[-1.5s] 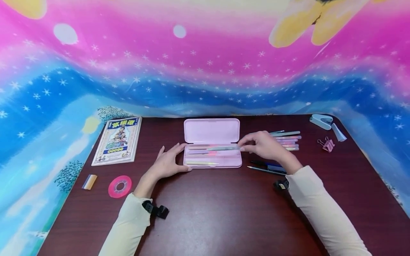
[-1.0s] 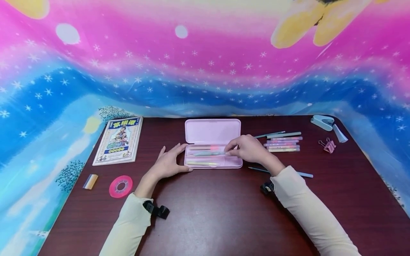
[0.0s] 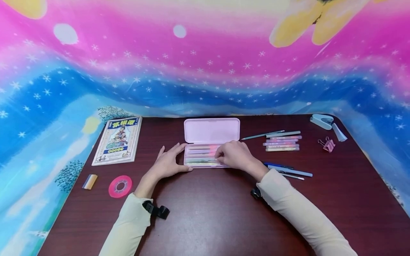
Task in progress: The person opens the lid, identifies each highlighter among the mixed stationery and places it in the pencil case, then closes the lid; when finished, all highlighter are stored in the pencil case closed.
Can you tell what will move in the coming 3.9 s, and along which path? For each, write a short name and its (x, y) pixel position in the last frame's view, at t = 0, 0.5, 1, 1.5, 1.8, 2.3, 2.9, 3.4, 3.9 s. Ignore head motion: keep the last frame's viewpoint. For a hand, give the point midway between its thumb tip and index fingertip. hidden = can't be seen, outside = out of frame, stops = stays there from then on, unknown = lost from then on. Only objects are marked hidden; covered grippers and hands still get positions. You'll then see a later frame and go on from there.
pale yellow highlighter: (283, 149) (283, 149) (283, 149) (283, 149) (283, 149) (282, 150) (278, 144) (254, 146) (233, 151)
right hand: (213, 159) (213, 158) (243, 143) (286, 144) (291, 148) (294, 151) (288, 148) (264, 147) (244, 152)

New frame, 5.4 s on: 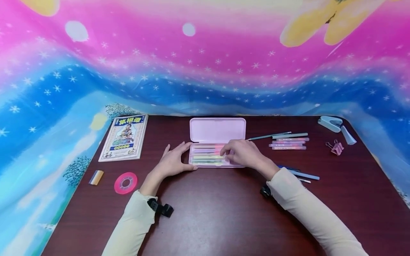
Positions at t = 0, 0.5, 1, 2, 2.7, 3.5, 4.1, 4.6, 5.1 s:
pale orange highlighter: (289, 148) (289, 148) (289, 148) (289, 148) (288, 150) (285, 144) (263, 141) (237, 143) (218, 146)
right hand: (220, 157) (232, 148) (275, 138) (298, 146) (299, 150) (295, 147) (275, 142) (249, 143) (228, 144)

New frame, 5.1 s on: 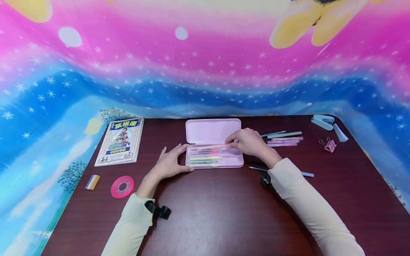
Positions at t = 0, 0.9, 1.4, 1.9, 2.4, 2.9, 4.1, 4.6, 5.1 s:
pale orange highlighter: (214, 146) (204, 149) stops
pale purple highlighter: (283, 145) (283, 145) (283, 145) (283, 145) (283, 145) (282, 144) (271, 138) (244, 135) (216, 146)
right hand: (223, 144) (213, 147) (228, 140) (273, 132) (287, 141) (290, 146) (281, 140) (253, 137) (224, 145)

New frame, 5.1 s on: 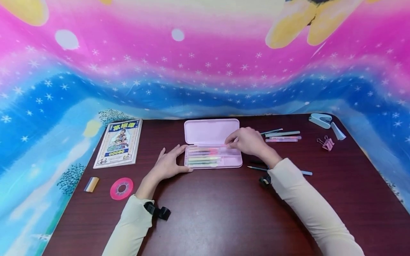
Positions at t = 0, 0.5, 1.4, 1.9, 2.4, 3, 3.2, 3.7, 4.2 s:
pale purple highlighter: (214, 146) (202, 150) stops
pale pink highlighter: (282, 141) (282, 141) (282, 141) (282, 141) (281, 141) (285, 144) (283, 142) (255, 137) (229, 142)
right hand: (223, 145) (213, 152) (264, 133) (291, 138) (289, 140) (292, 145) (289, 143) (262, 138) (234, 143)

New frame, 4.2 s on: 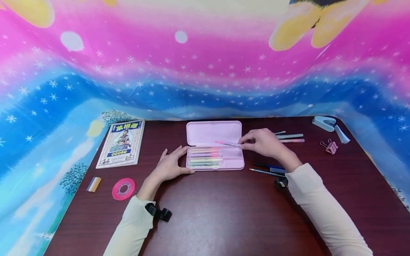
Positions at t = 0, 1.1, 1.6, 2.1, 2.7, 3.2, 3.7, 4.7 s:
pale pink highlighter: (231, 144) (206, 164) stops
peach-pink highlighter: (291, 141) (291, 141) (291, 141) (291, 141) (284, 141) (263, 133) (220, 142) (205, 149)
right hand: (236, 145) (212, 163) (269, 134) (296, 139) (293, 142) (273, 135) (229, 143) (213, 148)

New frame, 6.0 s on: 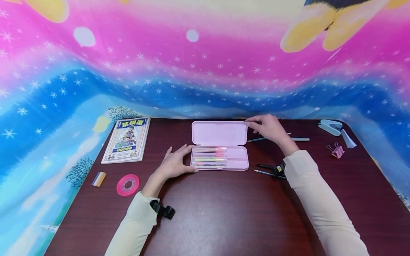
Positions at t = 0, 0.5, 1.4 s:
pink pencil case: (220, 146) (220, 154) (219, 156)
right hand: (242, 123) (238, 143) (232, 157)

